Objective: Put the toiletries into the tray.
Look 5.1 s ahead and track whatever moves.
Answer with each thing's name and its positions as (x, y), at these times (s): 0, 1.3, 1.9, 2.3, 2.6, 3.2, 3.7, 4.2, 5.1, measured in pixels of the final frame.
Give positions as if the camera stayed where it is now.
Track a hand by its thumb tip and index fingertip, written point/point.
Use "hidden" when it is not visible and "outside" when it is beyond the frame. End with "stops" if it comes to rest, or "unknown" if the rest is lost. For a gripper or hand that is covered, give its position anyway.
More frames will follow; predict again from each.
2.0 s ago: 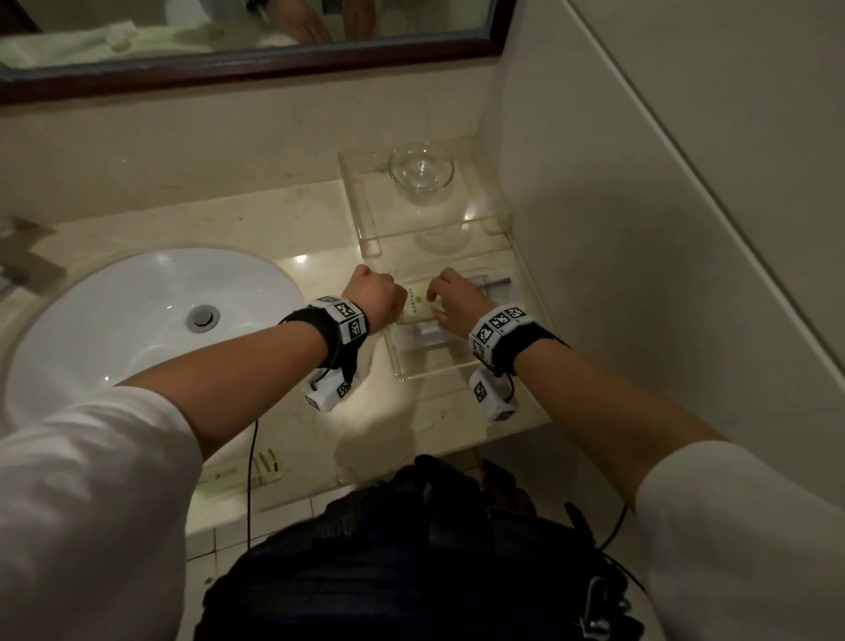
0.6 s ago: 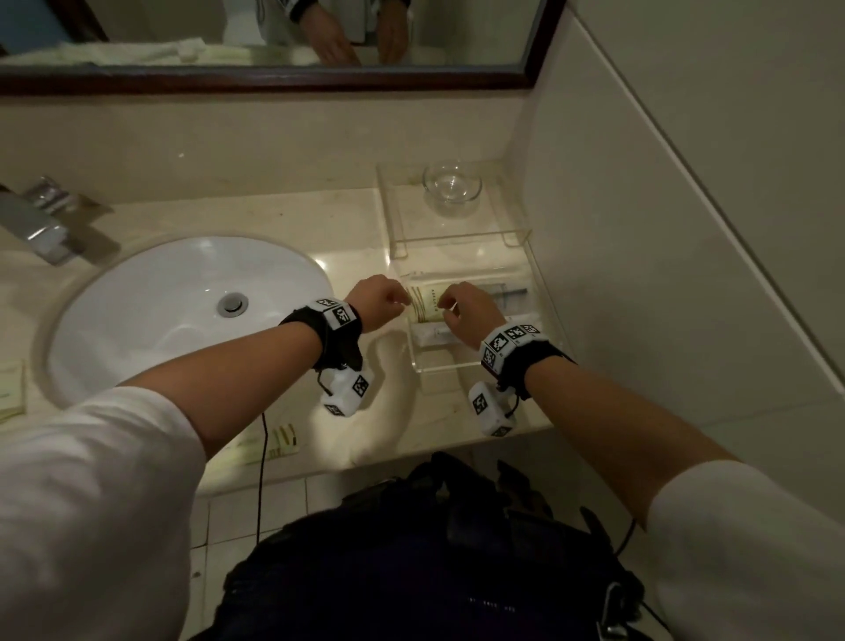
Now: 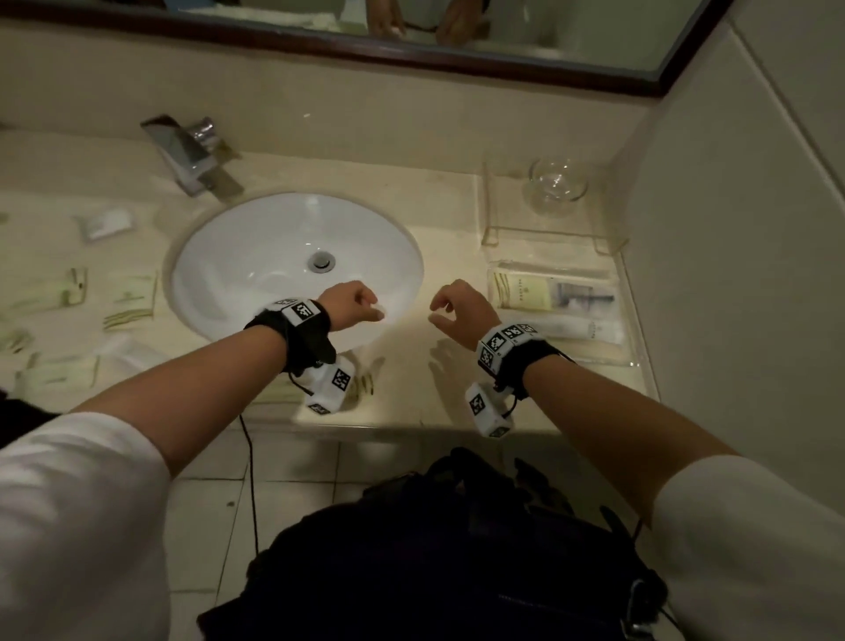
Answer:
long yellow toiletry packet: (291, 389) (326, 380) (321, 383) (323, 378) (336, 343) (475, 302) (547, 321) (550, 332) (554, 343)
left hand: (383, 313)/(372, 303) (273, 391)/(273, 368) (273, 392)/(270, 371) (273, 384)/(268, 358) (289, 343)/(269, 340) (426, 300)/(416, 296) (513, 294)/(505, 301) (514, 317)/(500, 319) (510, 332)/(501, 325)
right hand: (430, 317)/(435, 309) (353, 392)/(366, 370) (358, 385)/(354, 371) (363, 379)/(363, 369) (378, 353)/(382, 350) (522, 303)/(523, 304) (590, 335)/(589, 338) (592, 341)/(594, 340) (598, 343)/(596, 349)

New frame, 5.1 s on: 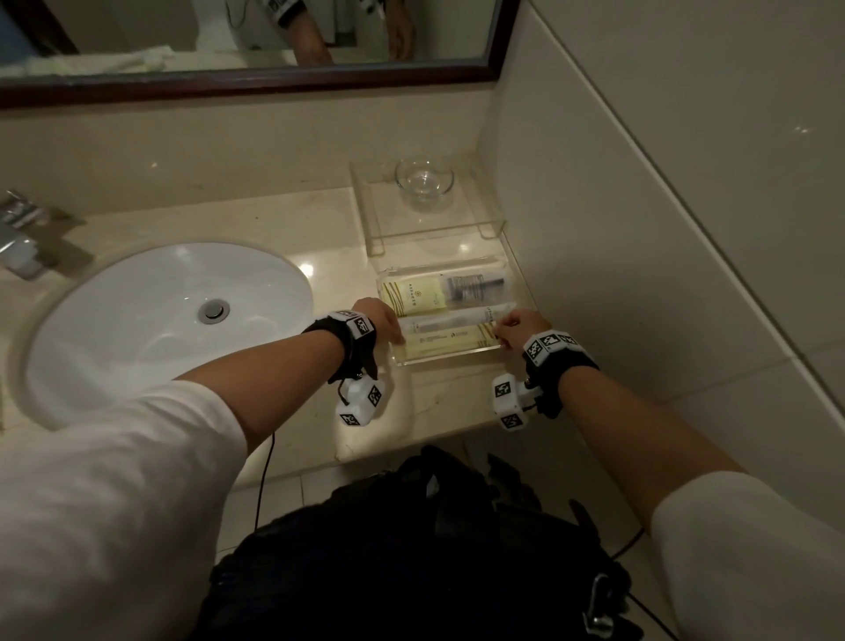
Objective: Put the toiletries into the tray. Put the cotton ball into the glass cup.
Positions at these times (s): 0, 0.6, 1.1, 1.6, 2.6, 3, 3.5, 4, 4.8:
left hand: (407, 341)/(398, 336) (407, 340)/(402, 334) (406, 339)/(404, 343) (413, 353)/(431, 339) (405, 338)/(415, 337) (354, 305)/(361, 300) (155, 364)/(156, 357) (56, 472)/(41, 462) (102, 467)/(85, 472)
right hand: (495, 328)/(495, 334) (493, 332)/(494, 331) (503, 331)/(503, 331) (499, 328)/(497, 327) (478, 339)/(469, 328) (410, 303)/(407, 302) (231, 348)/(233, 351) (144, 423)/(149, 400) (106, 462)/(94, 450)

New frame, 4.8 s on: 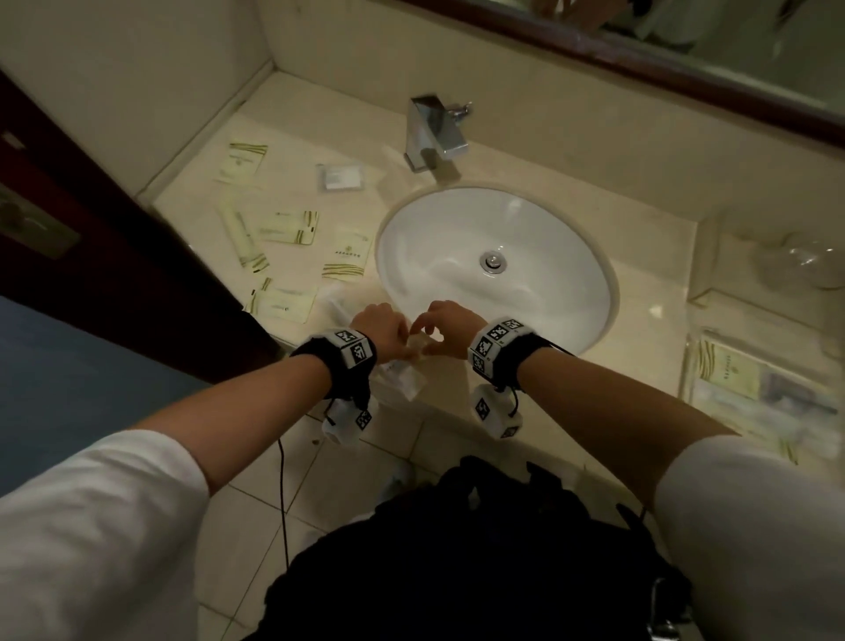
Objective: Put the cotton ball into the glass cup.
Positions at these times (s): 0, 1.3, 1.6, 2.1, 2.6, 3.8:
white cotton ball: (417, 344) (778, 242) (822, 251) (817, 261) stops
left hand: (422, 350)/(402, 343) (769, 240)/(766, 236) (800, 258)/(803, 247) (806, 263)/(806, 258) (801, 264)/(802, 257) (566, 250)/(575, 243)
right hand: (421, 347)/(412, 330) (780, 246)/(794, 236) (825, 251)/outside (819, 259)/(824, 254) (826, 262)/(832, 258) (608, 256)/(601, 253)

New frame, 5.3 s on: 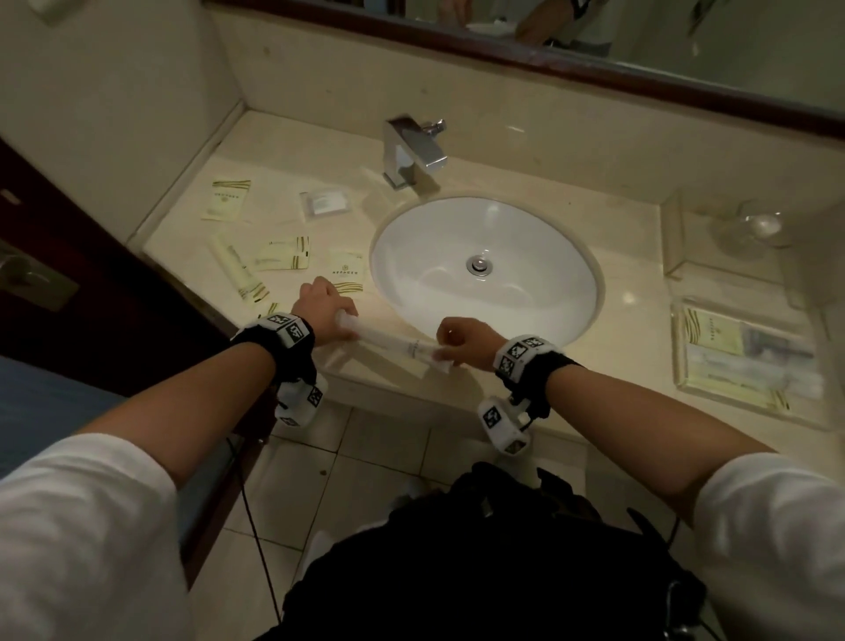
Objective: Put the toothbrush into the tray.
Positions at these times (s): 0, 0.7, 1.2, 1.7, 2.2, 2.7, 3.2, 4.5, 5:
toothbrush in white wrapper: (392, 342) (564, 312) (725, 349) (765, 363) stops
left hand: (359, 335)/(355, 316) (515, 299)/(513, 298) (665, 328)/(660, 324) (705, 339)/(698, 334) (700, 345)/(696, 339) (715, 358)/(719, 354) (702, 360)/(717, 348) (687, 315)/(678, 308) (587, 298)/(580, 292)
right hand: (435, 354)/(445, 348) (611, 318)/(619, 319) (779, 369)/(784, 366) (827, 376)/(818, 379) (822, 376)/(811, 378) (809, 380)/(808, 369) (797, 393)/(807, 379) (756, 345)/(758, 338) (657, 321)/(658, 317)

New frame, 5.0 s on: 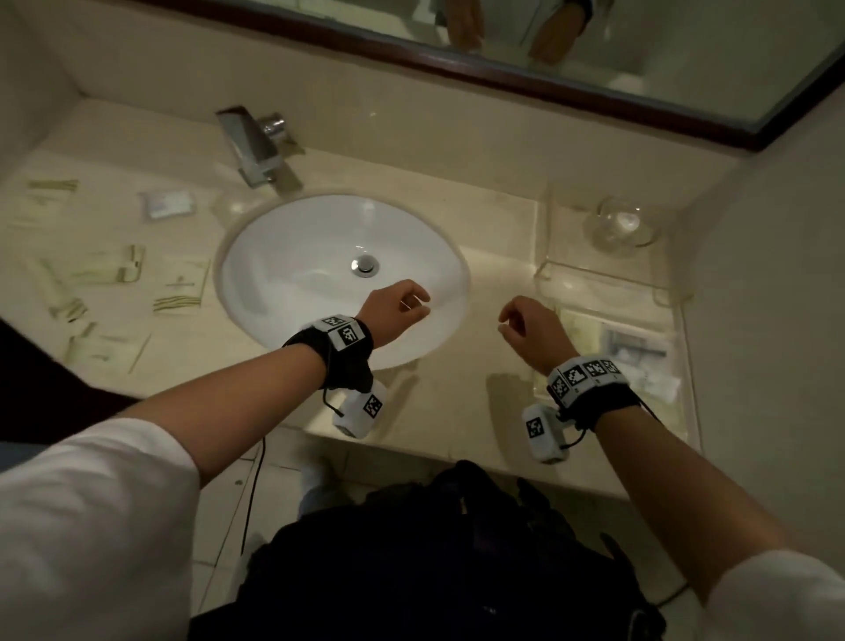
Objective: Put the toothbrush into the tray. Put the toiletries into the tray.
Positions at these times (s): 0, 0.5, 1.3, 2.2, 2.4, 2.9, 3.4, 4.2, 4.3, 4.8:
small yellow striped sachet: (181, 286) (181, 283) (182, 278) (255, 266) (324, 274) (501, 318) (580, 334) stops
left hand: (428, 307)/(426, 300) (198, 281)/(195, 268) (187, 298)/(146, 286) (226, 259)/(227, 260) (308, 256)/(304, 261) (495, 298)/(492, 302) (570, 313)/(561, 312) (557, 307)/(558, 304) (555, 309)/(558, 303) (565, 331)/(561, 310)
right hand: (504, 328)/(505, 323) (304, 284)/(303, 280) (186, 293)/(196, 247) (262, 265)/(274, 273) (346, 275)/(349, 291) (524, 323)/(529, 343) (606, 333)/(604, 336) (601, 329)/(603, 336) (599, 329)/(603, 335) (581, 346)/(591, 323)

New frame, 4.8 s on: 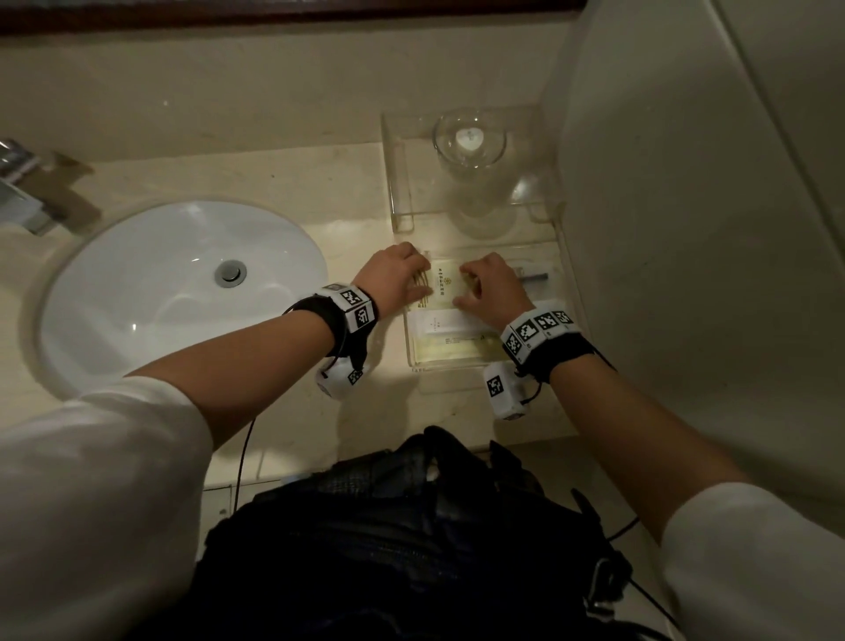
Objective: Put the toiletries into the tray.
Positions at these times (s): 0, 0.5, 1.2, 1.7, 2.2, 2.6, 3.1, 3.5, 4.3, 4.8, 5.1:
pale yellow toiletry sachet: outside outside outside outside outside outside outside outside (174, 323) (377, 306) (444, 309)
left hand: (431, 288)/(425, 265) (424, 300)/(425, 259) (366, 255)/(359, 252) (177, 304)/(173, 297) outside outside outside outside (106, 342)/(103, 341) (343, 313)/(337, 312) (410, 307)/(410, 302)
right hand: (454, 298)/(463, 267) (454, 300)/(464, 266) (411, 270)/(413, 261) (233, 301)/(234, 300) (11, 387)/(22, 376) outside outside outside (157, 328)/(158, 336) (389, 307)/(399, 320) (462, 309)/(465, 313)

